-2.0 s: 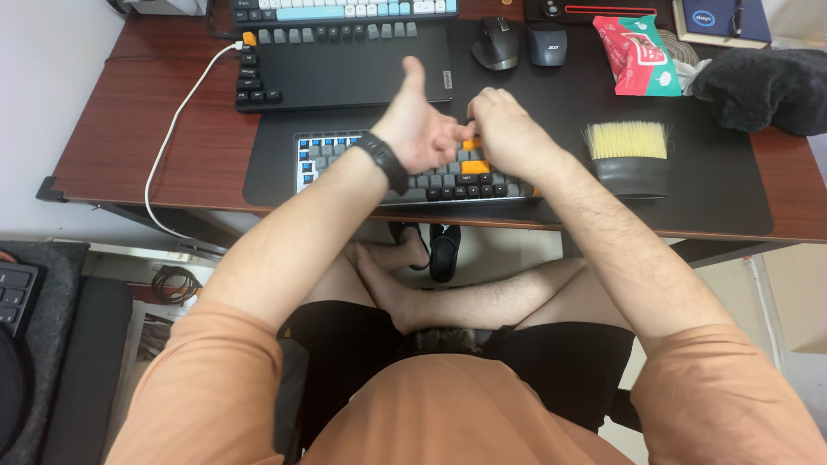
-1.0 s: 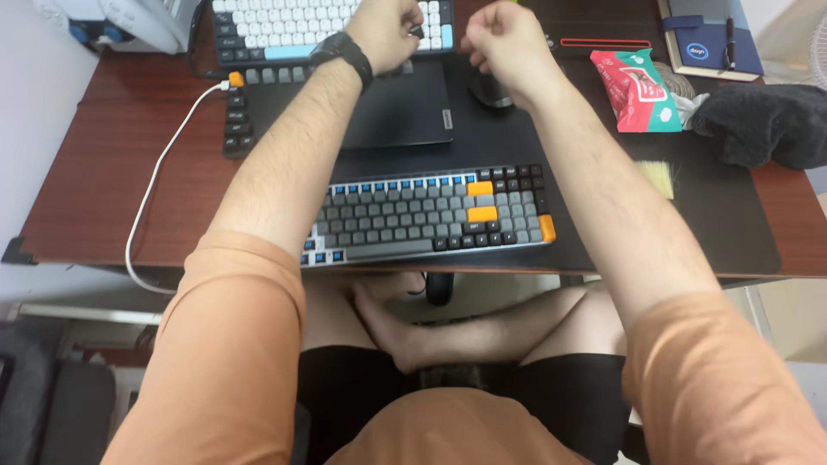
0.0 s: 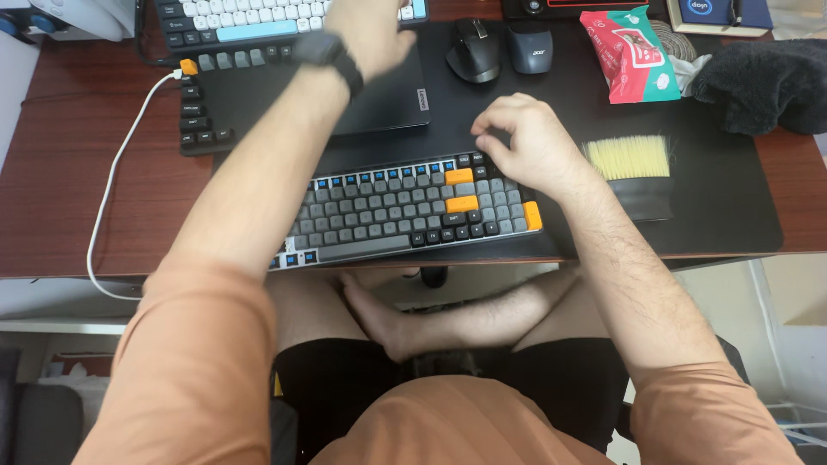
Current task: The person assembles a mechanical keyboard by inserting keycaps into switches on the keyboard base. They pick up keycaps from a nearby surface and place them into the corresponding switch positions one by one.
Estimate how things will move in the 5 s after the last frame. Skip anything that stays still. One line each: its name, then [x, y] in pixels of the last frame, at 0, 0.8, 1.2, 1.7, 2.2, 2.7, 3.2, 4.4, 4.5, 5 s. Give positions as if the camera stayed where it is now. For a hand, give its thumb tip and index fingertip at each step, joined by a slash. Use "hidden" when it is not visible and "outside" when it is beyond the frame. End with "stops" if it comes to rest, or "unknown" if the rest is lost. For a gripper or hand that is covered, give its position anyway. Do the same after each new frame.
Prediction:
black keycap: hidden hidden hidden hidden hidden [427, 113] [414, 30] [409, 37] stops
left hand: [408, 34]/[403, 11] [454, 136]/[466, 162] [463, 126]/[481, 165] [448, 102]/[487, 144] [411, 100]/[455, 135] [438, 121]/[437, 106] [295, 107]/[286, 90] [235, 211]/[247, 201] [239, 211]/[253, 200] [248, 202]/[267, 214]
right hand: [482, 141]/[478, 131] [469, 161]/[463, 150] [480, 163]/[478, 157] [471, 175]/[467, 156] [481, 146]/[482, 136] [438, 112]/[431, 110] [420, 34]/[422, 29] [311, 183]/[311, 162] [280, 207]/[277, 185] [286, 209]/[283, 205]

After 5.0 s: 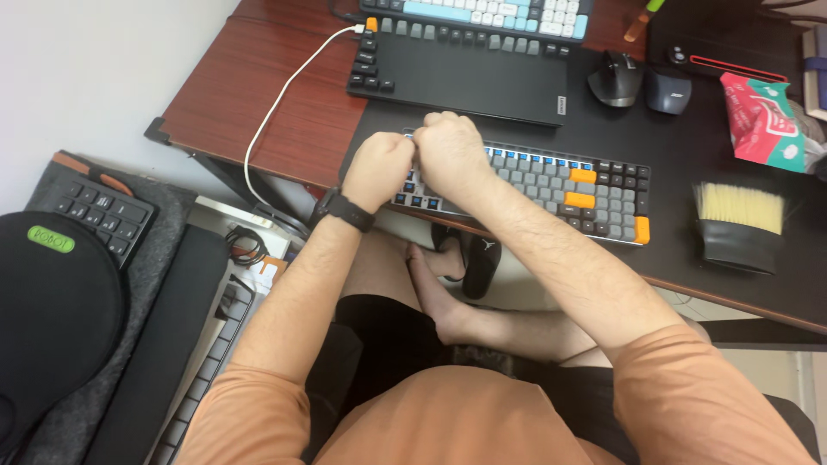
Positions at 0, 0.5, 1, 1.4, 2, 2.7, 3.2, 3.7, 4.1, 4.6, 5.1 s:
grey keycap: hidden hidden hidden hidden [383, 14] [387, 23] [390, 30] [389, 37] stops
left hand: [405, 144]/[410, 161] [396, 136]/[411, 156] [409, 126]/[416, 121] [421, 127]/[428, 112] [383, 12]/outside [385, 26]/[393, 24] [388, 19]/[395, 5] [422, 152]/[422, 154] [418, 150]/[415, 154] [428, 144]/[423, 161] [426, 144]/[422, 159]
right hand: [425, 162]/[424, 158] [429, 165]/[423, 147] [417, 131]/[425, 126] [421, 120]/[427, 114] [476, 147]/[479, 138] [484, 155]/[489, 148] [482, 151]/[488, 146] [462, 168]/[461, 158] [438, 158]/[440, 148] [439, 155]/[438, 151] [448, 160]/[440, 147]

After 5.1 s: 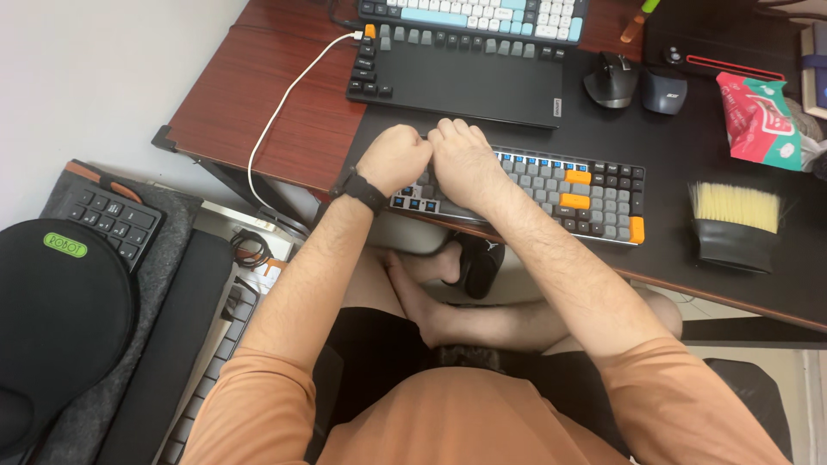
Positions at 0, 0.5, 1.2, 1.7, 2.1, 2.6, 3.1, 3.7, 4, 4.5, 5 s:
grey keycap: hidden hidden [443, 120] [404, 36] [404, 47] stops
left hand: [423, 147]/[420, 162] [420, 143]/[423, 157] [441, 131]/[443, 117] [401, 46]/[401, 31] [405, 57]/[404, 41] [429, 117]/[425, 127] [437, 141]/[429, 169] [439, 131]/[438, 154] [441, 148]/[453, 127] [455, 130]/[455, 120] [455, 141]/[455, 134]
right hand: [444, 163]/[437, 150] [440, 161]/[435, 150] [438, 123]/[447, 122] [473, 159]/[483, 147] [477, 157]/[489, 149] [454, 158]/[456, 146] [445, 165]/[450, 158] [447, 155]/[452, 150] [453, 134]/[459, 135] [464, 121]/[459, 123] [458, 128]/[456, 129]

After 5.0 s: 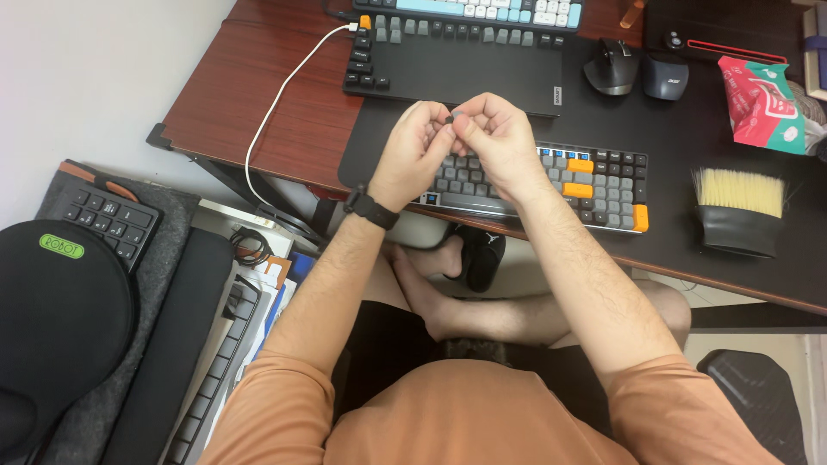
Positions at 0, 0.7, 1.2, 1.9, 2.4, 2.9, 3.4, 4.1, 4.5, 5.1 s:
grey keycap: [457, 114] [433, 57] [420, 28] stops
blue-stem keyboard switch: [448, 120] [418, 117] [363, 116] [377, 117] [438, 124] [445, 132] [436, 140] stops
left hand: [454, 131]/[454, 124] [414, 120]/[417, 112] [363, 123]/[369, 114] [380, 124]/[380, 117] [436, 129]/[434, 119] [445, 137]/[441, 123] [409, 143]/[427, 132] [420, 152]/[438, 143] [424, 155]/[439, 143] [404, 146]/[420, 126]
right hand: [457, 117]/[455, 118] [451, 92]/[456, 91] [414, 41]/[424, 29] [420, 37]/[431, 21] [443, 123]/[442, 121] [456, 129]/[457, 128] [457, 137]/[459, 138] stops

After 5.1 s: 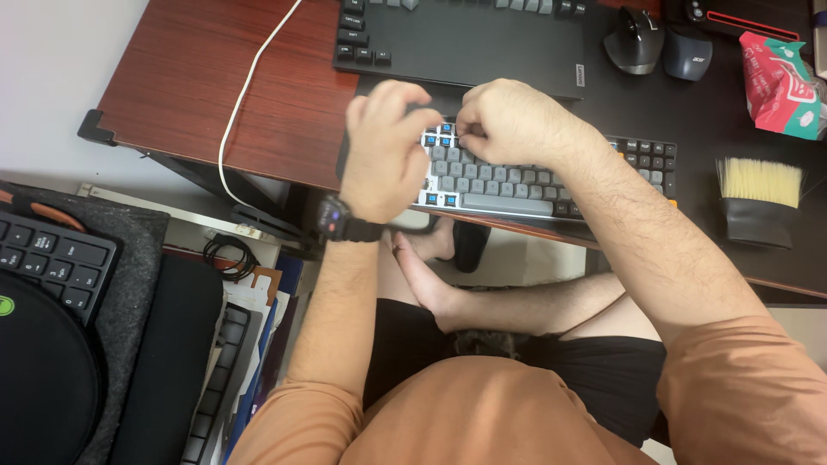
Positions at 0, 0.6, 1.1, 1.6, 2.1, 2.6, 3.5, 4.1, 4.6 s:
left hand: [417, 151]/[436, 126] [417, 149]/[433, 133] [409, 146]/[430, 129] [406, 147]/[429, 130] [437, 151]/[454, 135] [478, 142]/[470, 146] [483, 110]/[471, 119] [414, 15]/outside [414, 11]/outside
right hand: [469, 143]/[471, 141] [466, 140]/[469, 141] [472, 142]/[474, 141] [467, 140]/[470, 143] [493, 133]/[495, 123] [488, 144]/[488, 142] [497, 135]/[492, 128] [480, 34]/[486, 33] [435, 1]/[444, 1]

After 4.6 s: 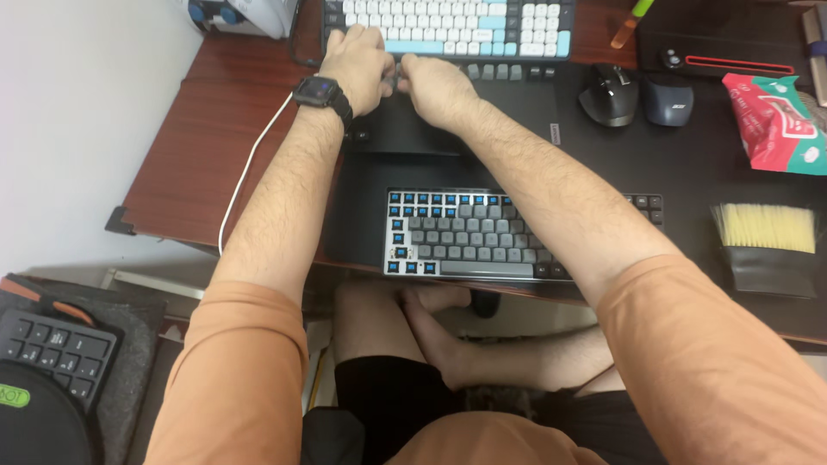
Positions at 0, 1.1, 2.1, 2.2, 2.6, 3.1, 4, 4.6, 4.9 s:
grey keycap: [399, 75] [400, 85] [411, 94] [411, 94] [411, 94] [411, 94] [411, 94] [411, 94] hidden
grey keycap: hidden hidden hidden hidden hidden hidden hidden [489, 173] [411, 73]
left hand: [387, 91]/[387, 79] [393, 100]/[399, 76] [466, 206]/[460, 206] [460, 208]/[454, 211] [471, 202]/[451, 210] [470, 194]/[452, 211] [464, 190]/[456, 203] [472, 176]/[482, 159] [411, 82]/[413, 67]
right hand: [404, 82]/[413, 80] [429, 92]/[430, 74] [496, 225]/[501, 213] [478, 220]/[482, 208] [468, 209]/[473, 203] [466, 212]/[466, 208] [472, 200]/[473, 192] [504, 185]/[508, 174] [562, 249]/[577, 247]

